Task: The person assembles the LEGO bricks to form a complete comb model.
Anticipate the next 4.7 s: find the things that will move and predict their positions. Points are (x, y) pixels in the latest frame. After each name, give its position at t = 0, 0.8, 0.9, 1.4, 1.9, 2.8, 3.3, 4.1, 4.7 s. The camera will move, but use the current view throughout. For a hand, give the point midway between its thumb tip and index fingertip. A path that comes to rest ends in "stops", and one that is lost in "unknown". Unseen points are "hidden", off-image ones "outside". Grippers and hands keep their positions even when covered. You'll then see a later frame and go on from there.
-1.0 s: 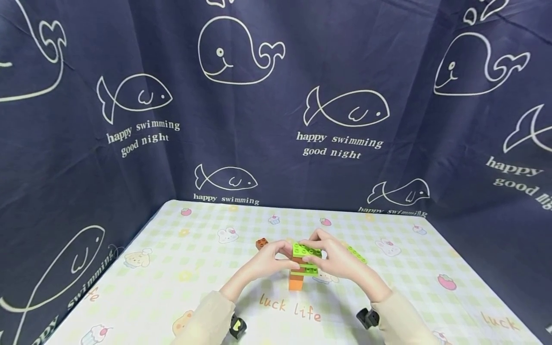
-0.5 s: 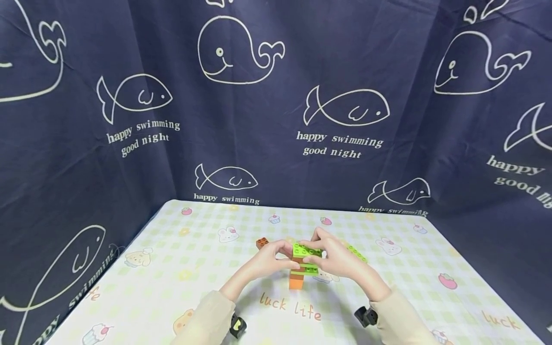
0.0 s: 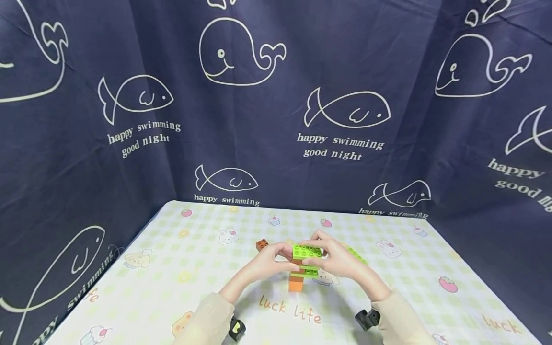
left hand: (303, 263) (297, 261) (295, 260) (284, 249) (275, 244) (270, 244) (268, 247) stops

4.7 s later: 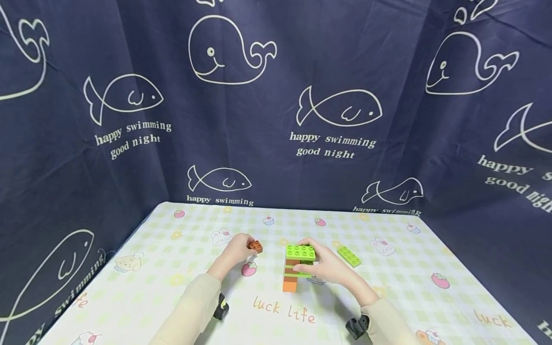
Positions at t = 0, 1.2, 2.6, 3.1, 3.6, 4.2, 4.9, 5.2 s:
brown square brick: (255, 246) (257, 245) (270, 236) (278, 237) (287, 240) (291, 243) stops
left hand: (260, 249) (262, 246) (275, 235) (283, 235) (290, 239) (295, 243) stops

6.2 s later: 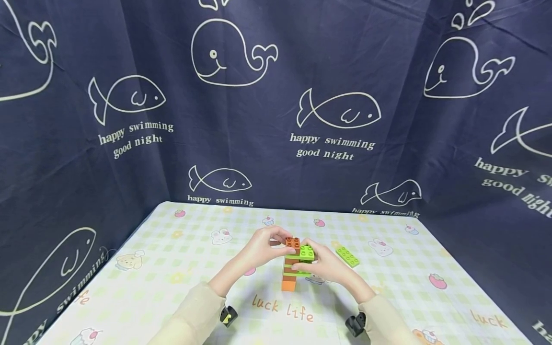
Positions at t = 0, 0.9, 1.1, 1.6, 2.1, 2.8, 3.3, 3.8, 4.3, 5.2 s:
right hand: (300, 262) (300, 262) (300, 262) (300, 260) (307, 261) (318, 262) (333, 256) (346, 251) (352, 254) (355, 259)

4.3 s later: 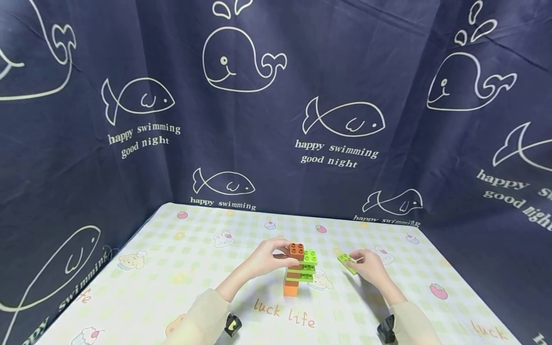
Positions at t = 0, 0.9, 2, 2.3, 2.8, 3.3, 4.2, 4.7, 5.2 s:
flat lime green plate: (348, 263) (346, 261) (347, 261) (349, 259) (350, 256) (348, 252) (341, 246) (337, 243) (332, 240)
right hand: (354, 261) (356, 266) (357, 266) (358, 264) (358, 260) (355, 255) (347, 248) (343, 245) (338, 242)

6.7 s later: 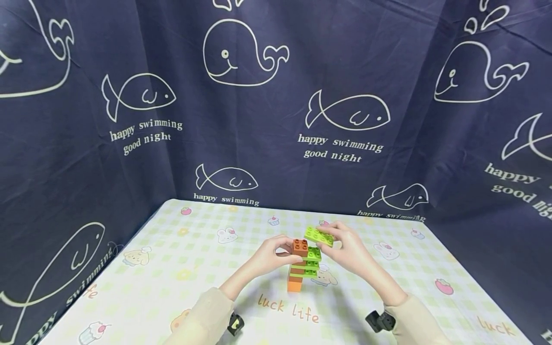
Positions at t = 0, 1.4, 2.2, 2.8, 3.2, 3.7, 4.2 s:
flat lime green plate: (319, 236) (309, 244) stops
right hand: (323, 237) (313, 244) stops

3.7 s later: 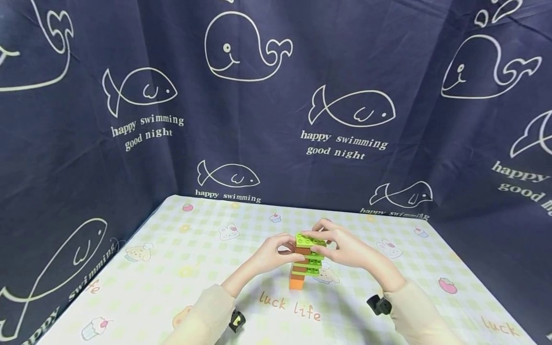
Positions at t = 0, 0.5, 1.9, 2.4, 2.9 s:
brown square brick: (302, 249) (303, 250) (302, 250) (303, 250) (300, 238)
left hand: (309, 254) (309, 254) (308, 253) (305, 252) (303, 241)
right hand: (312, 243) (312, 243) (318, 242) (325, 244) (324, 232)

